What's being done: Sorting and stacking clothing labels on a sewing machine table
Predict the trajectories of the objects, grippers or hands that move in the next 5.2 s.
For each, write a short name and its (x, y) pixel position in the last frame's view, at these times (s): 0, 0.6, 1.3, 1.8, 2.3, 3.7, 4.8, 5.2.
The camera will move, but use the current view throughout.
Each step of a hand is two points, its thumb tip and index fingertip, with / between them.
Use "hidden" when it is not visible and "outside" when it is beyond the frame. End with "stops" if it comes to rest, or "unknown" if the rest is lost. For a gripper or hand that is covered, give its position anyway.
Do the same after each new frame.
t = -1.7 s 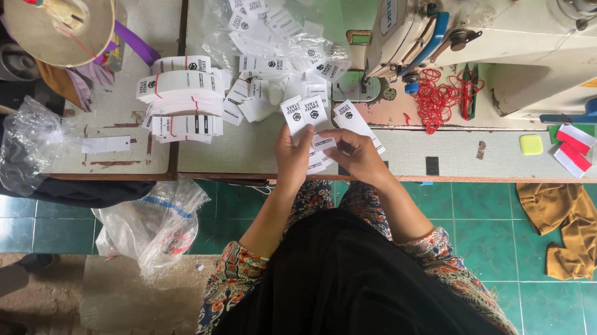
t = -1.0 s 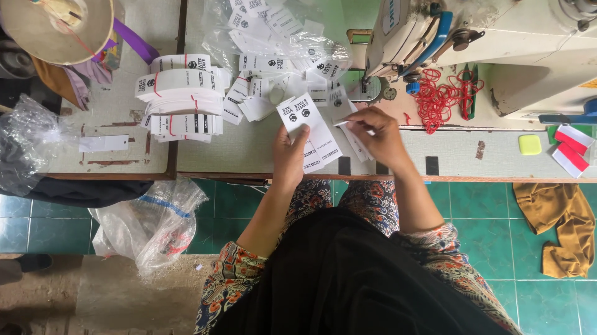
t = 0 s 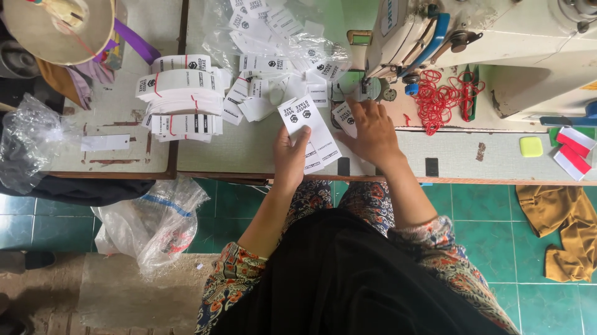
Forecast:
white printed clothing label: hidden hidden (323, 131) (332, 127) (338, 126) (363, 134) hidden hidden
white printed clothing label: hidden hidden hidden hidden hidden (312, 131) (366, 136) (367, 135)
left hand: (314, 126)/(311, 123) (316, 128)/(314, 126) (321, 126)/(317, 127) (328, 124)/(323, 122) (318, 124)/(316, 121) (307, 122)/(314, 116) stops
right hand: (340, 134)/(351, 99) (345, 141)/(343, 114) (348, 121)/(350, 103) (327, 124)/(331, 114) (335, 121)/(337, 110) (329, 140)/(327, 138) (375, 136)/(373, 128) (327, 143)/(329, 132)

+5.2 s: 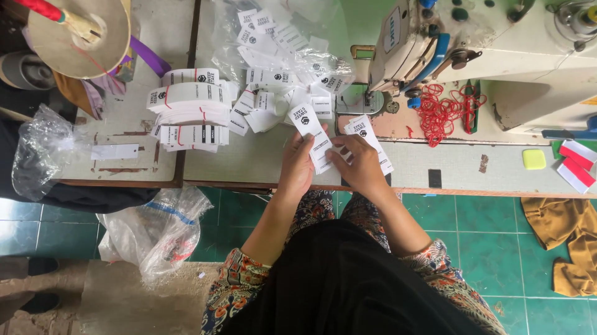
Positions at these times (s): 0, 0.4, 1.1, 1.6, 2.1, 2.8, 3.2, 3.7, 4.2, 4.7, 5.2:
stack of white clothing labels: (312, 138) (313, 137) (317, 146) (312, 141) (310, 138) (318, 149) (314, 142) (314, 139) (319, 147) (316, 142) (315, 142)
white printed clothing label: (312, 138) (312, 137) (317, 134) (367, 145) (370, 146) hidden hidden hidden hidden hidden hidden
white printed clothing label: hidden hidden hidden (311, 142) (309, 139) (325, 135) (369, 143) (371, 146) (371, 146) hidden hidden
white printed clothing label: hidden hidden hidden hidden hidden hidden (314, 142) (314, 140) (324, 141) (371, 141) (372, 146)
right hand: (331, 153)/(333, 142) (330, 150)/(330, 140) (328, 139)/(326, 128) (377, 136)/(378, 130) (319, 152)/(327, 135) (339, 139)/(338, 129) (380, 143)/(381, 137) (322, 153)/(329, 135) (333, 142)/(335, 130) (366, 142)/(369, 131) (325, 152)/(329, 138)

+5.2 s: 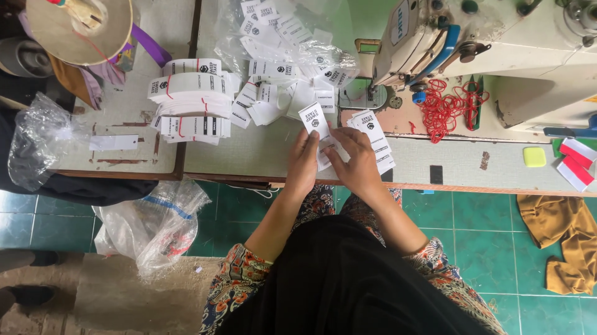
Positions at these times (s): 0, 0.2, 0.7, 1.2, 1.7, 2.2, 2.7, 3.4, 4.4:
white printed clothing label: (319, 137) (322, 137) (379, 141) (377, 140) (377, 140) hidden hidden hidden hidden
white printed clothing label: hidden hidden (322, 140) (318, 138) (319, 133) (353, 128) (376, 137) (381, 141) hidden
white printed clothing label: hidden hidden hidden hidden hidden (317, 140) (318, 137) (321, 137) (367, 140)
right hand: (329, 147)/(332, 133) (332, 142)/(334, 130) (389, 146)/(392, 134) (337, 152)/(341, 142) (332, 149)/(332, 145) (361, 136)/(360, 124) (370, 145)/(369, 134) (332, 140)/(329, 145) (357, 147)/(372, 116)

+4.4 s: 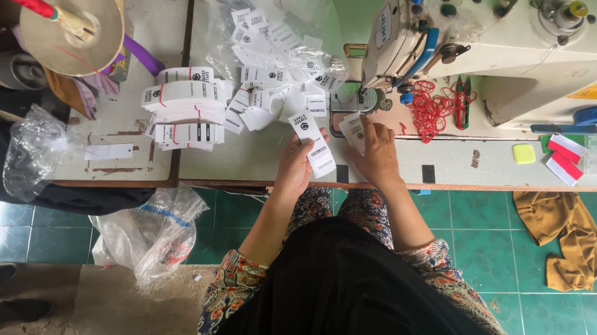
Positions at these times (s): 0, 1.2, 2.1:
white printed clothing label: (312, 144) (311, 141) (363, 135)
left hand: (313, 141)/(312, 127) (311, 136)/(312, 131) (304, 129)/(306, 121)
right hand: (350, 147)/(364, 117) (325, 144)/(320, 141) (336, 161)/(338, 137)

